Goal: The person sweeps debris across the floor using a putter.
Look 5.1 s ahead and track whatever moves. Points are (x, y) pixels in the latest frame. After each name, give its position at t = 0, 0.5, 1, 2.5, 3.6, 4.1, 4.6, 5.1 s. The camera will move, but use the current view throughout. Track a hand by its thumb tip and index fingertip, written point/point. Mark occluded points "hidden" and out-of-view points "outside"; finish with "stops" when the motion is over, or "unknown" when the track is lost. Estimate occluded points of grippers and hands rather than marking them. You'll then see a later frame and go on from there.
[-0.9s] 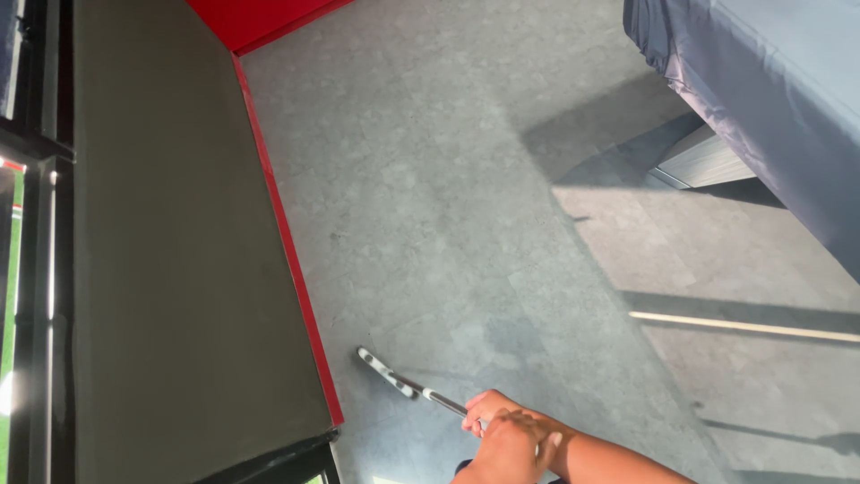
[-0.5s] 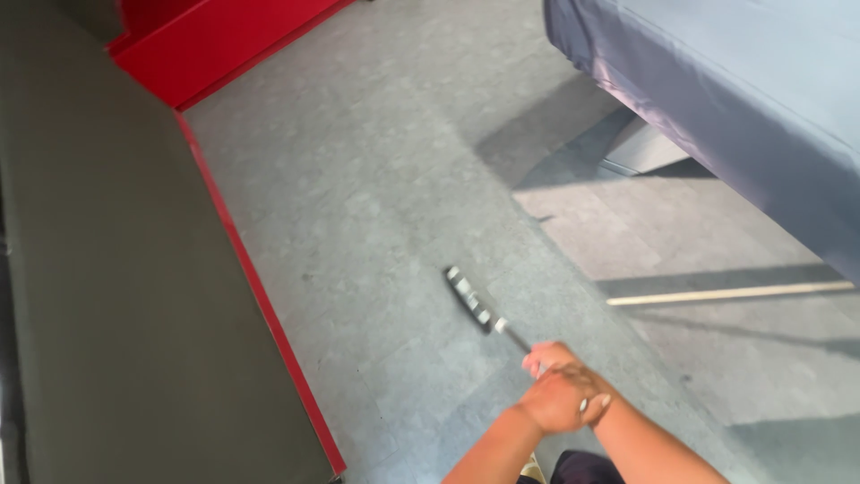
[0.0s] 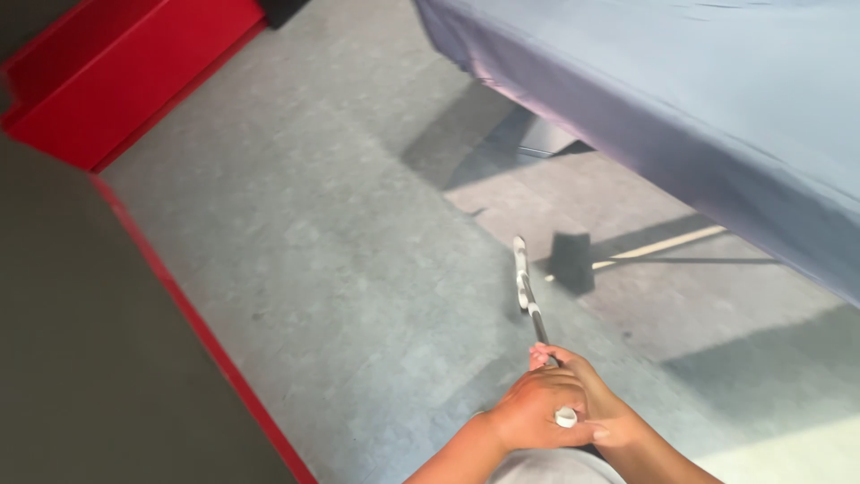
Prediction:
long-handled broom with a black and white head (putter): (533, 309) (706, 432) (565, 341) (501, 232) (513, 193) (482, 163) (484, 160) (432, 132)
left hand: (600, 433)/(573, 421) outside (607, 410)/(591, 410) (531, 346)/(524, 341) (521, 255)/(510, 257) (503, 206)/(507, 210) (485, 195)/(483, 198) (476, 179)/(471, 185)
right hand: (541, 344)/(544, 354) (685, 432)/(681, 441) (551, 357)/(553, 368) (504, 280)/(506, 291) (509, 229)/(514, 241) (483, 195)/(474, 198) (485, 207)/(484, 212) (445, 175)/(455, 178)

